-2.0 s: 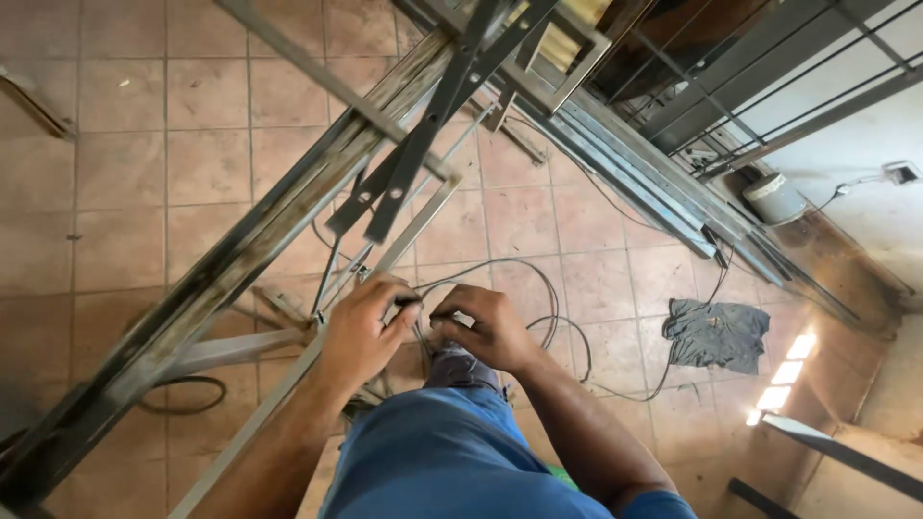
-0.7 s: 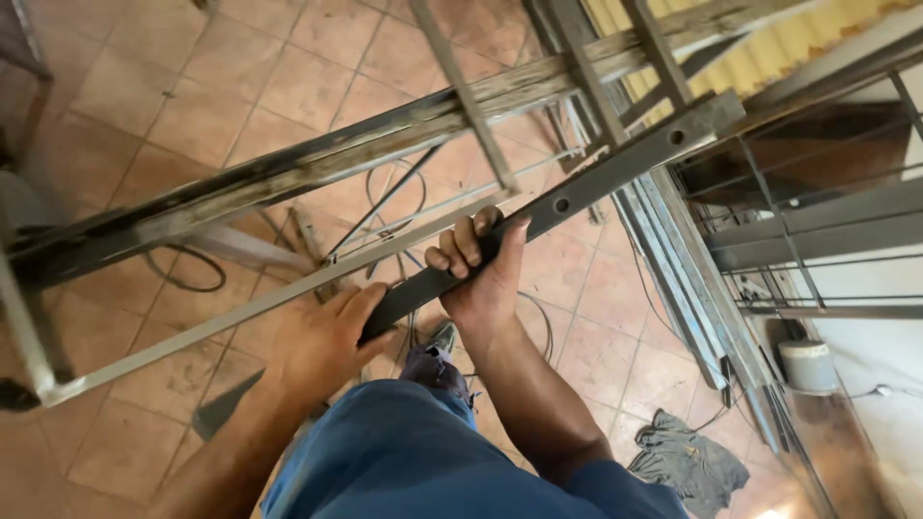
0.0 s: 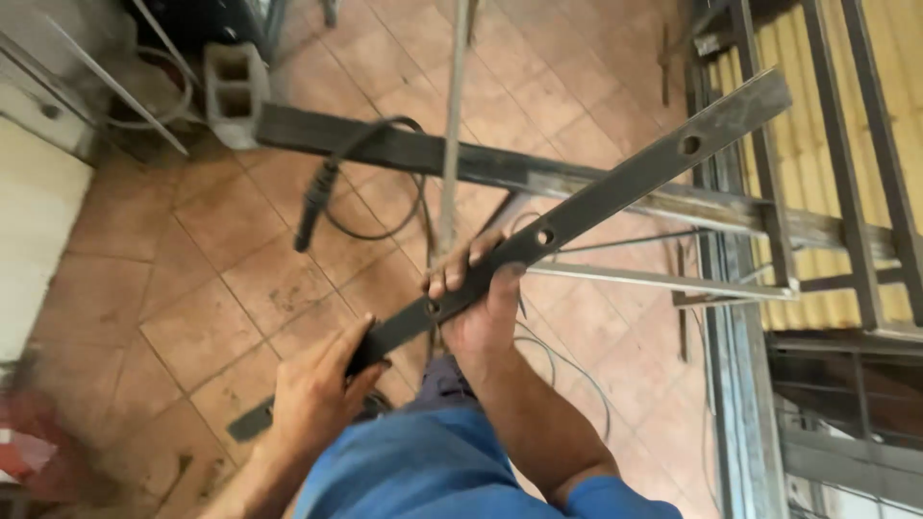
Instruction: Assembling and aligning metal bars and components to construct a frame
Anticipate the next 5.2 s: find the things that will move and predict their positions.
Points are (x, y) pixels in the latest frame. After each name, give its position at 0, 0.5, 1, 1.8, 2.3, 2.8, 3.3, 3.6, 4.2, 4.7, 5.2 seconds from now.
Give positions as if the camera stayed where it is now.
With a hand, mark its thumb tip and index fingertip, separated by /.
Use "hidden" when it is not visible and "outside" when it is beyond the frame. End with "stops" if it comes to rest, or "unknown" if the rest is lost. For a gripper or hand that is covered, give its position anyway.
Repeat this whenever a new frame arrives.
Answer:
dark flat steel bar with holes: (490, 271) (226, 178) (128, 65) outside outside outside outside outside outside outside outside
dark flat steel bar with holes: (490, 265) (216, 168) (119, 52) outside outside outside outside outside outside outside outside
left hand: (384, 367)/(369, 317) (222, 317)/(181, 280) (151, 225)/(123, 193) outside outside outside outside outside outside outside outside
right hand: (513, 273)/(475, 263) (227, 168)/(224, 174) (114, 36)/(123, 82) outside outside outside outside outside outside outside outside

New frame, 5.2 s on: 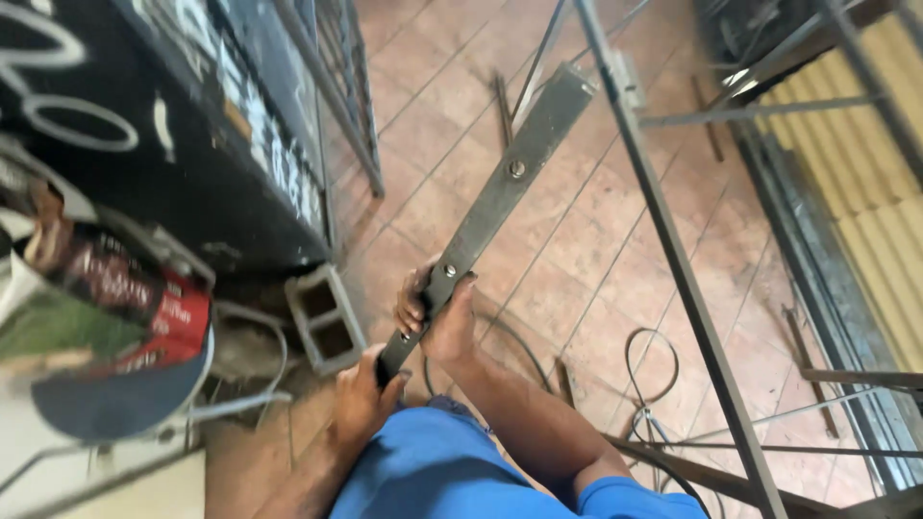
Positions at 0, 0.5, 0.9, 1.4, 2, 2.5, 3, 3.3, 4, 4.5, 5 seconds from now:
dark flat steel bar with holes: (430, 303) (446, 163) outside outside outside outside outside outside outside outside outside
dark flat steel bar with holes: (430, 298) (446, 150) outside outside outside outside outside outside outside outside outside
left hand: (406, 375)/(384, 345) (423, 232)/(404, 221) (481, 49)/(460, 50) outside outside outside outside outside outside outside outside
right hand: (473, 283)/(419, 291) (494, 118)/(442, 123) outside outside outside outside outside outside outside outside outside

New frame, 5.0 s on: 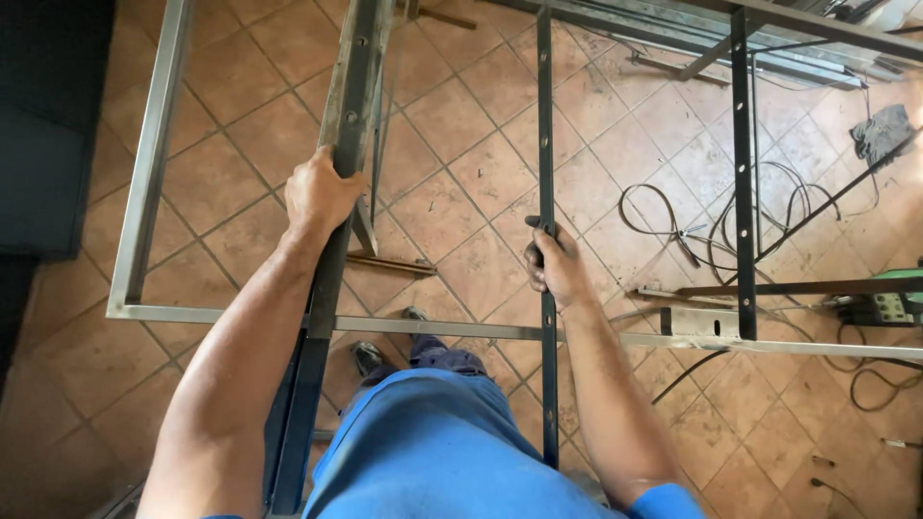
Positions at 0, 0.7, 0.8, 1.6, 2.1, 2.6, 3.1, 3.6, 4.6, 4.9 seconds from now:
dark flat steel bar with holes: (547, 209) (591, 255) (614, 239) (683, 165) (676, 157) (682, 160) (674, 184) (671, 182) (682, 170) (677, 170)
dark flat steel bar with holes: (350, 130) (469, 226) stops
left hand: (358, 178)/(340, 155) (414, 189)/(392, 157) (480, 239)/(472, 209) (692, 309)/(670, 295) (689, 306)/(667, 291) (696, 303)/(676, 297) (689, 301)/(674, 303) stops
right hand: (534, 230)/(527, 222) (589, 253)/(579, 246) (616, 236)/(602, 232) (672, 152)/(653, 156) (666, 144)/(649, 149) (675, 141)/(651, 147) (670, 152)/(658, 159) (660, 152)/(656, 161) (680, 140)/(659, 147) (676, 139)/(654, 146)

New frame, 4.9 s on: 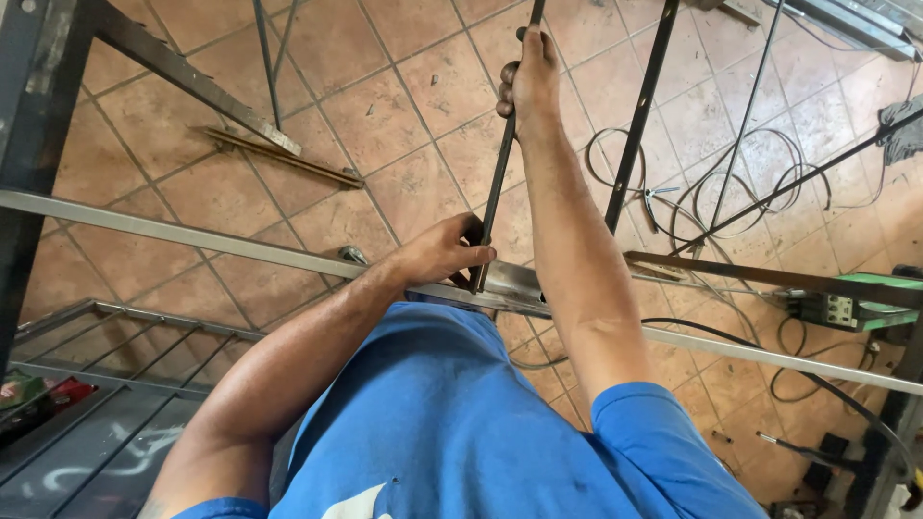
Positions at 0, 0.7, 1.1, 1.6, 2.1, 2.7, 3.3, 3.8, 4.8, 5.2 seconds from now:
left hand: (494, 253)/(485, 248) (495, 255)/(485, 249) (496, 252)/(486, 250) (494, 253)/(484, 250) (494, 252)/(485, 250) (488, 250)/(477, 251) (486, 250)/(476, 250) (478, 289)/(462, 287) (474, 296)/(456, 288) (476, 297)/(462, 289)
right hand: (536, 32)/(517, 41) (536, 36)/(517, 42) (537, 35)/(518, 43) (536, 35)/(516, 42) (533, 37)/(515, 39) (529, 48)/(517, 64) (529, 42)/(505, 50) (528, 38)/(507, 42) (526, 46)/(507, 51) (519, 45)/(508, 55)

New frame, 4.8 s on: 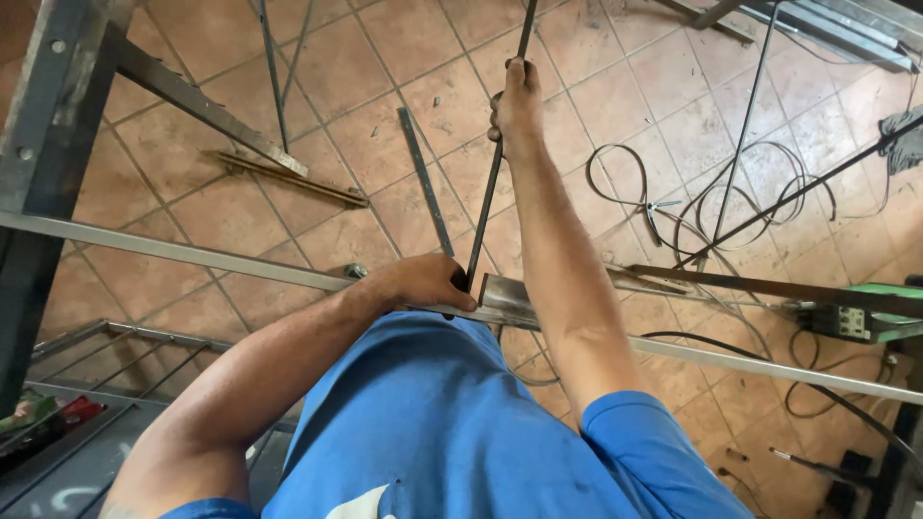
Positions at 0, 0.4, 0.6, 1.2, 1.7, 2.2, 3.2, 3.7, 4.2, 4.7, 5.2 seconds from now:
dark flat steel bar with holes: (508, 104) (510, 101) (512, 116) (503, 143) stops
left hand: (475, 308)/(457, 301) (477, 309)/(463, 302) (479, 309)/(461, 296) (457, 259)/(447, 248) (460, 381)/(465, 320) (484, 382)/(470, 326) (481, 404)/(490, 389) (409, 286)/(414, 276) (421, 296)/(411, 290) (423, 297)/(407, 293) (421, 300)/(406, 296)
right hand: (520, 67)/(502, 72) (513, 67)/(503, 76) (510, 111)/(510, 107) (582, 313)/(569, 308) (545, 387)/(581, 359) (553, 385)/(586, 344) (525, 400)/(519, 387) (546, 317)/(545, 311) (526, 286)/(533, 283) (526, 284)/(532, 285) (565, 296)/(562, 288)

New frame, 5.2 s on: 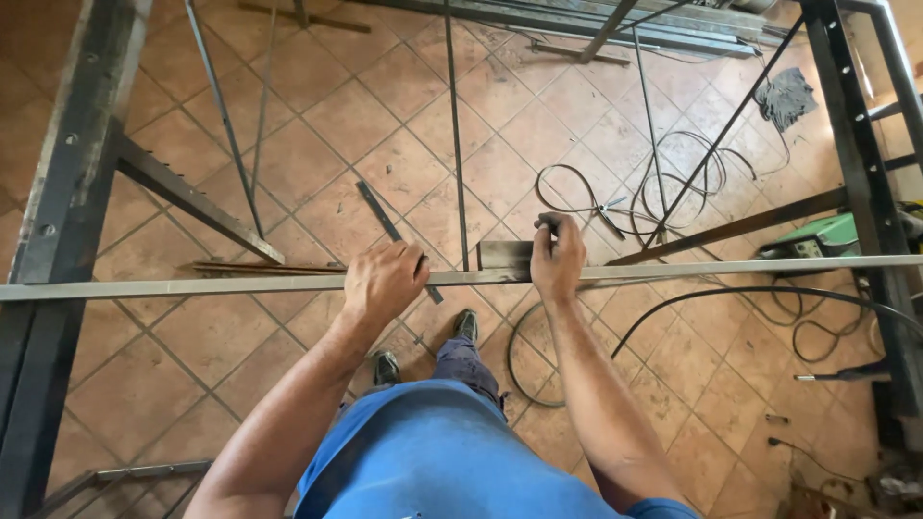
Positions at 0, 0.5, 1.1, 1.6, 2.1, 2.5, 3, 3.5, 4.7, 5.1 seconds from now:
left hand: (427, 261)/(413, 264) (426, 260)/(411, 266) (427, 260)/(412, 266) (428, 263)/(412, 266) (427, 260)/(414, 260) (423, 245)/(405, 247) (413, 238)/(393, 247) (418, 238)/(399, 247) (464, 237)/(444, 235) (465, 238)/(444, 236)
right hand: (548, 225)/(543, 217) (525, 228)/(525, 224) (523, 230)/(524, 228) (524, 228)/(525, 227) (575, 277)/(571, 274) (551, 298)/(550, 297) (586, 244)/(585, 242) (587, 245)/(583, 245) (537, 229)/(544, 228) (535, 233)/(541, 228)

